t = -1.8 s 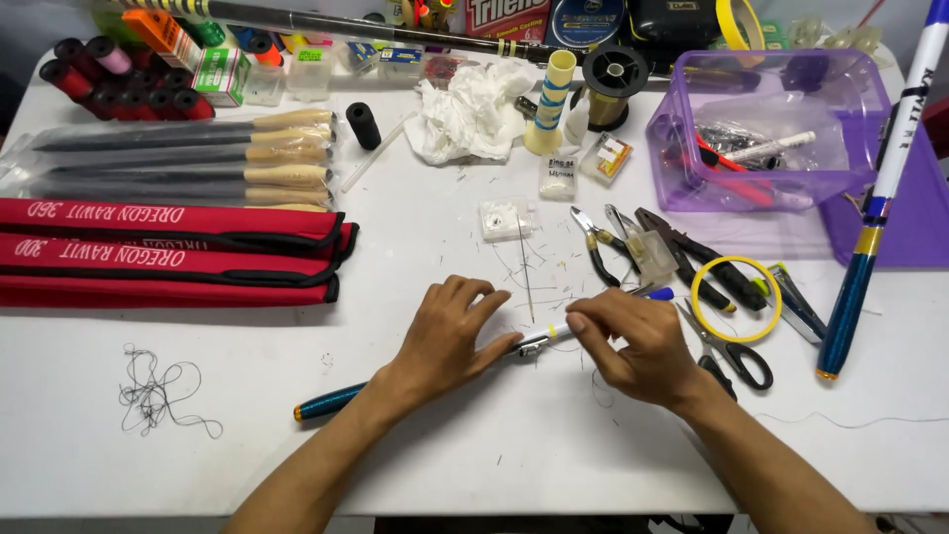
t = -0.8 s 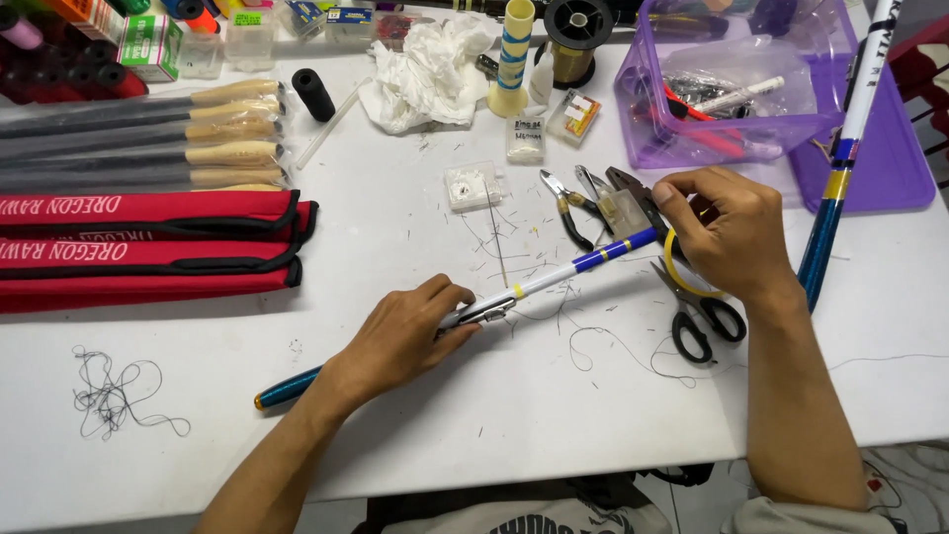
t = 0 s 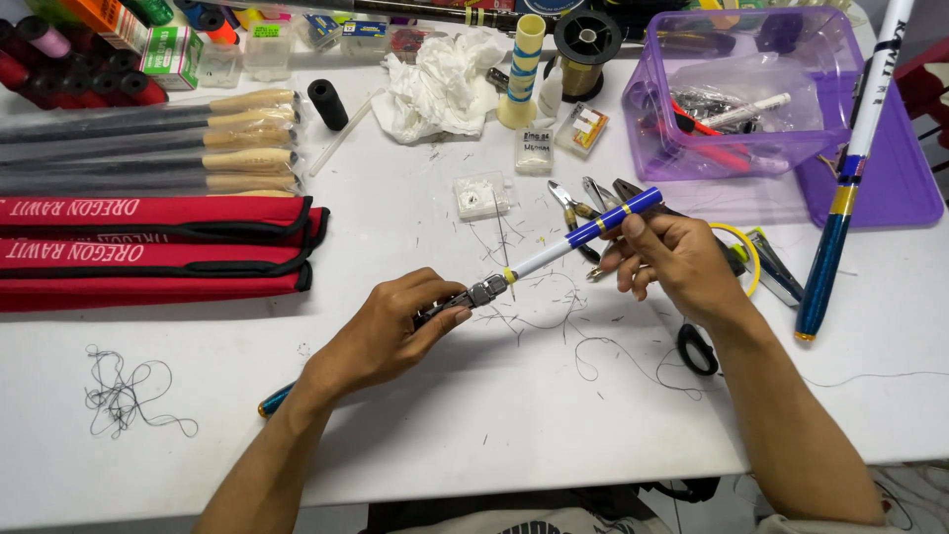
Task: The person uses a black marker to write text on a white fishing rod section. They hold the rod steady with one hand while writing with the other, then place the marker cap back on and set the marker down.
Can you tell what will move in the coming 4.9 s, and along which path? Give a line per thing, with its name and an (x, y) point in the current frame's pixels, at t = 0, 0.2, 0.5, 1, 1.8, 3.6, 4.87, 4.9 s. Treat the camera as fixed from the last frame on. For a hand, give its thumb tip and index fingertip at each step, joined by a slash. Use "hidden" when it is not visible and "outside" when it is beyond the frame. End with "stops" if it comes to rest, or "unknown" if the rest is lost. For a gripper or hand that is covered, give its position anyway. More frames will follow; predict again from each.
white and blue fishing rod with metal reel seat: (474, 295) (475, 294) (473, 292) (475, 302) (519, 303) (508, 281) (505, 323) (504, 322)
white Snowman marker: (746, 110) (746, 110) (746, 110) (746, 110) (746, 110) (746, 110) (727, 113) (726, 112)
left hand: (464, 311)/(469, 294) (462, 310)/(469, 295) (454, 306)/(466, 296) (464, 322)/(465, 299) (496, 344)/(482, 296) (452, 311)/(449, 299) (459, 333)/(455, 324) (460, 334)/(456, 324)
right hand: (627, 218)/(607, 239) (607, 237)/(598, 247) (604, 259)/(595, 251) (622, 231)/(609, 230) (566, 287)/(551, 287) outside (741, 121)/(714, 114) (741, 123)/(719, 118)

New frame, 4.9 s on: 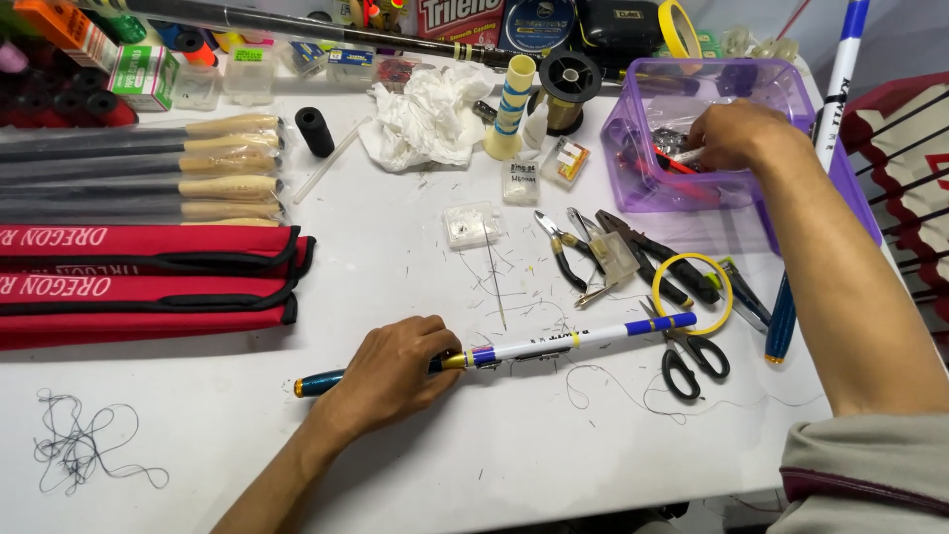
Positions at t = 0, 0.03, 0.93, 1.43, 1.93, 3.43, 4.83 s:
white Snowman marker: (700, 153) (699, 153) (738, 215) (716, 223) (688, 136) stops
red utility knife: (678, 172) (678, 172) (678, 172) (678, 172) (678, 172) (682, 160) (696, 163)
left hand: (454, 365)/(449, 356) (455, 366)/(450, 356) (458, 376)/(456, 345) stops
right hand: (713, 161)/(687, 153) (713, 163)/(693, 157) (746, 246)/(768, 207) (748, 241)/(775, 210) (757, 114)/(771, 80) (667, 175)/(694, 173) (851, 107)/(845, 113)

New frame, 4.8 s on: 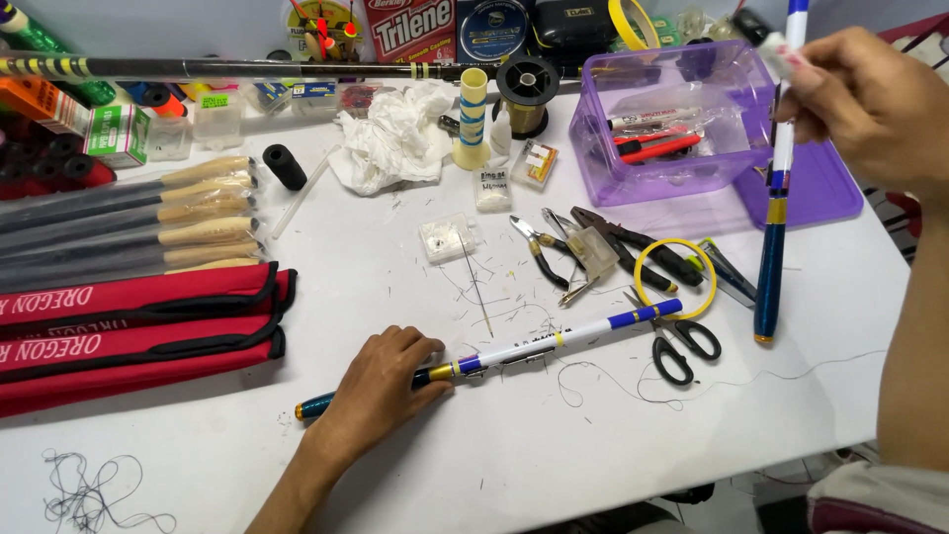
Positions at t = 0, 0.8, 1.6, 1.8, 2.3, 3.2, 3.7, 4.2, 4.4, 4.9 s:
white and blue fishing rod with teal handle: (781, 160) (794, 142) (772, 132) (773, 123) (755, 122) (757, 143) stops
white Snowman marker: (793, 67) (831, 238) (847, 199) (841, 187) (828, 192) (536, 317) (560, 291) (592, 348) (601, 366) (712, 334)
black marker cap: (750, 25) (820, 197) (822, 156) (818, 142) (791, 155) (463, 328) (470, 313) (486, 376) (493, 394) (417, 323)
left hand: (447, 389)/(440, 356) (449, 389)/(439, 359) (450, 389)/(440, 359) (449, 388)/(439, 359) (449, 389)/(439, 359) (468, 334)/(471, 306) (484, 316)/(482, 296) (493, 379)/(505, 365) (498, 397)/(511, 382) (431, 329)/(422, 317)
right hand: (793, 74)/(790, 80) (785, 240)/(798, 257) (798, 213)/(812, 232) (793, 202)/(806, 220) (794, 191)/(817, 190) (534, 323)/(523, 302) (514, 289)/(502, 291) (533, 359)/(520, 351) (540, 380)/(524, 368) (663, 344)/(632, 323)

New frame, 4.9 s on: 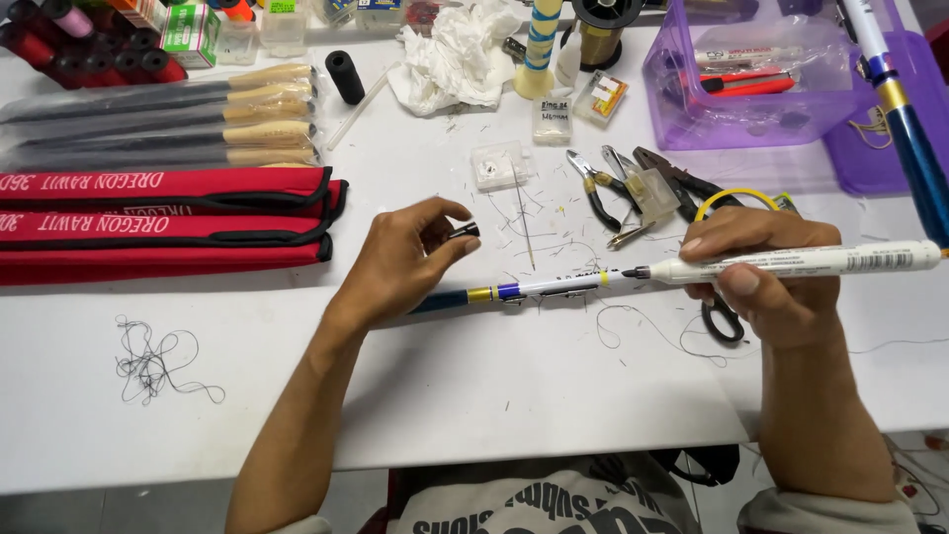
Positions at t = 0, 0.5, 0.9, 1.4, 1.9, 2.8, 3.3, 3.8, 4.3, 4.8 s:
white Snowman marker: (786, 264) (786, 277) (760, 261) (679, 259) (644, 284) (730, 204) (722, 211) (733, 208) (815, 173) (698, 237)
black marker cap: (464, 231) (431, 230) stops
left hand: (476, 244)/(468, 232) (434, 237)/(435, 225) (431, 249)/(432, 232) (530, 265)/(522, 227) (545, 282)/(547, 273) unknown
right hand: (727, 272)/(693, 250) (734, 291)/(698, 251) (709, 264)/(676, 233) (627, 260)/(607, 238) (586, 284)/(569, 262) (683, 182)/(670, 153) (673, 188)/(660, 159) (679, 183)/(669, 161) (765, 134)/(740, 117) (630, 227)/(622, 208)

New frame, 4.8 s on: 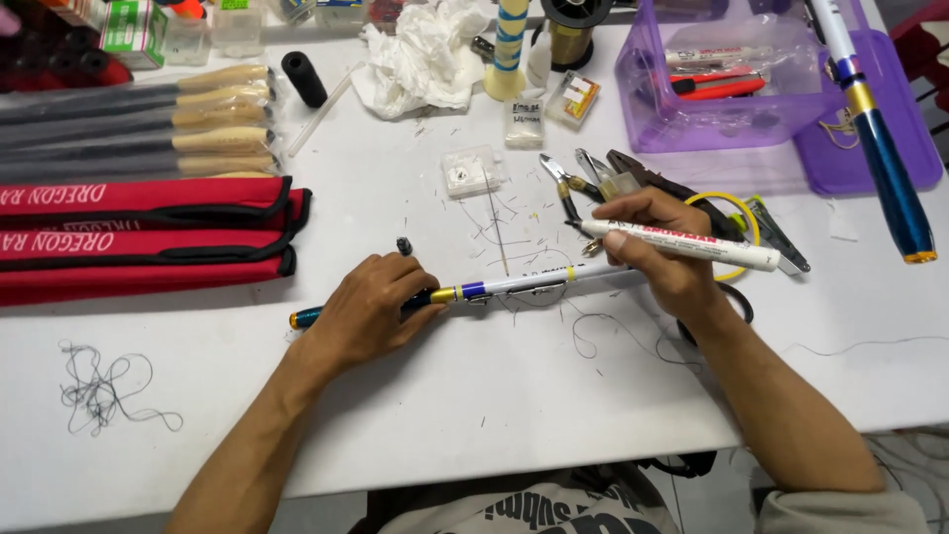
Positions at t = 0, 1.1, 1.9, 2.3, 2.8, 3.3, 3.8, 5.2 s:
white and blue fishing rod with metal reel seat: (497, 286) (479, 267) stops
white Snowman marker: (676, 243) (675, 214) (643, 231) stops
left hand: (441, 306)/(434, 289) (423, 291)/(420, 275) stops
right hand: (607, 234)/(599, 213) (604, 225)/(594, 213) (570, 234)/(569, 228) stops

